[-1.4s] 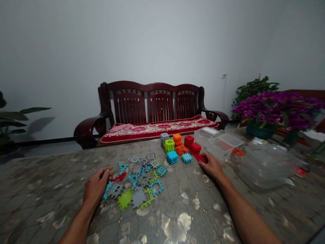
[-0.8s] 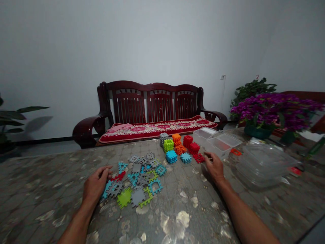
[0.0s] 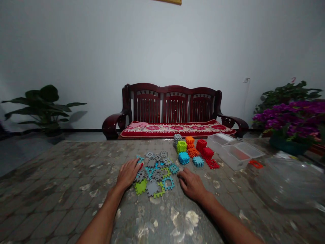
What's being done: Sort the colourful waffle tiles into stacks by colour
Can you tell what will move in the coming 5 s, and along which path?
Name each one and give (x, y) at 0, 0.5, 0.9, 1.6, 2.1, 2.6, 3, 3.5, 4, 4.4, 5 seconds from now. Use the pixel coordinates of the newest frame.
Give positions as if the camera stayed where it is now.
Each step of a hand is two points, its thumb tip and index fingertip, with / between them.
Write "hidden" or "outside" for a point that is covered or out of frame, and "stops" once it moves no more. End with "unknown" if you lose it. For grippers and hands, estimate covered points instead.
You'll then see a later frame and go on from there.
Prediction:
pile of loose mixed-colour waffle tiles: (155, 174) (155, 174) (155, 174) (155, 174) (155, 174) (154, 173) (149, 173) (147, 166) (144, 168) stops
left hand: (138, 164)/(140, 160) (140, 163)/(143, 159) (137, 162)/(141, 158) (137, 161)/(142, 158) (138, 162)/(142, 160) (143, 172)/(141, 159) (153, 202)/(149, 172) (136, 172)/(136, 160) (133, 164)/(130, 159) (127, 164)/(125, 159) (127, 166)/(127, 159)
right hand: (181, 180)/(178, 178) (182, 178)/(179, 177) (182, 178)/(179, 177) (181, 179)/(177, 178) (182, 179)/(178, 179) (169, 174)/(168, 163) (160, 166)/(162, 159) (163, 158)/(162, 154) (158, 158)/(157, 154) (179, 160)/(182, 150) (183, 161)/(187, 152)

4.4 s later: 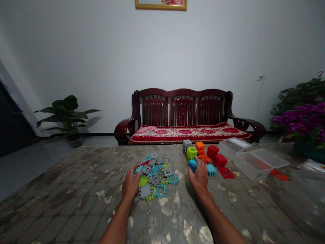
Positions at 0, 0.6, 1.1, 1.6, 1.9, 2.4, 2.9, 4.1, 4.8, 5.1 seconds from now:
tall stack of blue tiles: (193, 164) (193, 164) (184, 166) (178, 155) (178, 156) (178, 156) (178, 151) stops
left hand: (138, 170)/(136, 165) (138, 172)/(138, 165) (138, 173)/(139, 166) (138, 173)/(138, 166) (138, 172)/(138, 166) (138, 172)/(138, 166) (138, 172)/(138, 166) (136, 171)/(137, 165) (138, 172)/(140, 168) (138, 172)/(141, 169)
right hand: (190, 168)/(192, 157) (193, 169)/(197, 158) (187, 171)/(188, 160) (179, 160)/(181, 151) (182, 165)/(180, 156) (177, 166)/(176, 166) (177, 161)/(176, 161) (182, 171)/(179, 169) (191, 171)/(188, 166) (191, 170)/(191, 168)

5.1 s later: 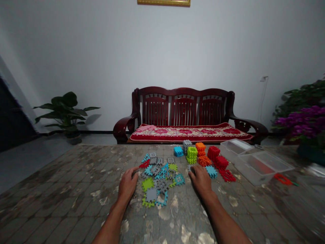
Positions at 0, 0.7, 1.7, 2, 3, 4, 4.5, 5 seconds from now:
short stack of light blue tiles: (211, 171) hidden (209, 171) (206, 172) (180, 162) (181, 159) stops
right hand: (191, 172)/(190, 170) (199, 168)/(198, 161) (212, 176)/(215, 169) (208, 178)/(210, 168) (183, 168)/(183, 163) (190, 173)/(186, 172) (194, 175)/(190, 173) (193, 174)/(191, 173)

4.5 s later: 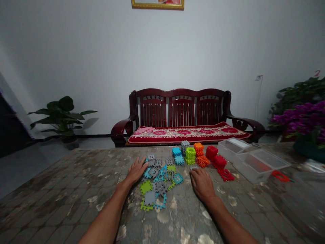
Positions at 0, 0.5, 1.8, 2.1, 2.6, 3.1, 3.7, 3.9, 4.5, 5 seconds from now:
pile of loose mixed-colour waffle tiles: (159, 181) (160, 181) (166, 187) stops
grey waffle tile: hidden hidden hidden hidden hidden hidden (173, 175) (173, 175) (176, 176) (184, 179)
right hand: (192, 176)/(189, 173) (191, 174)/(189, 174) (198, 175)/(196, 166) (196, 175)/(194, 168) (194, 175)/(190, 172) (181, 175)/(178, 171) (181, 173)/(181, 172) (181, 174)/(181, 174) (184, 176)/(180, 172) (192, 179)/(184, 170)

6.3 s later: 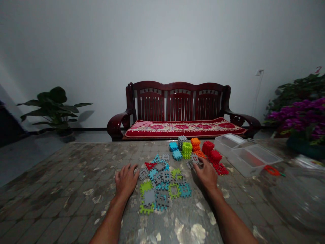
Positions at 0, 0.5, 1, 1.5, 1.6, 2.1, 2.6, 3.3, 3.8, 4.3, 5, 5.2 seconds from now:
grey waffle tile: (194, 159) (191, 163) (189, 165) (191, 165) (193, 162) (182, 137) stops
grey waffle tile: hidden hidden (183, 169) (183, 169) (183, 169) (183, 169) (183, 169) (183, 169) (186, 176) stops
right hand: (194, 163)/(197, 158) (194, 167)/(196, 160) (193, 169)/(194, 161) (195, 168)/(196, 160) (196, 166)/(198, 158) (184, 139)/(188, 134) (183, 138)/(187, 134) (185, 172)/(184, 168) (184, 183)/(182, 172) (192, 165)/(188, 169) (192, 179)/(190, 171) (192, 177)/(190, 170)

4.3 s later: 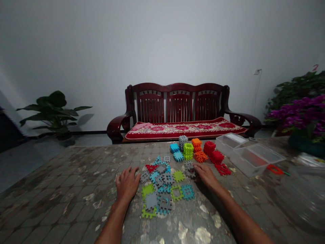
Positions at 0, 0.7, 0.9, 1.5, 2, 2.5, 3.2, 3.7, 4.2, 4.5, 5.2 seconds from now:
grey waffle tile: (190, 173) (189, 175) (189, 175) (189, 163) stops
grey window waffle tile: (167, 159) (167, 159) (167, 159) (167, 159) (167, 159) (167, 159) (167, 159) (166, 159) (174, 168) (176, 170) (176, 171)
right hand: (194, 166)/(190, 171) (195, 180)/(192, 172) (194, 179)/(192, 171) (191, 167)/(194, 161) (191, 168)/(192, 161) (191, 167)/(192, 164) (183, 167)/(180, 163) (168, 159)/(168, 160) (175, 163)/(176, 168) (178, 169)/(179, 172) (177, 174)/(178, 165)

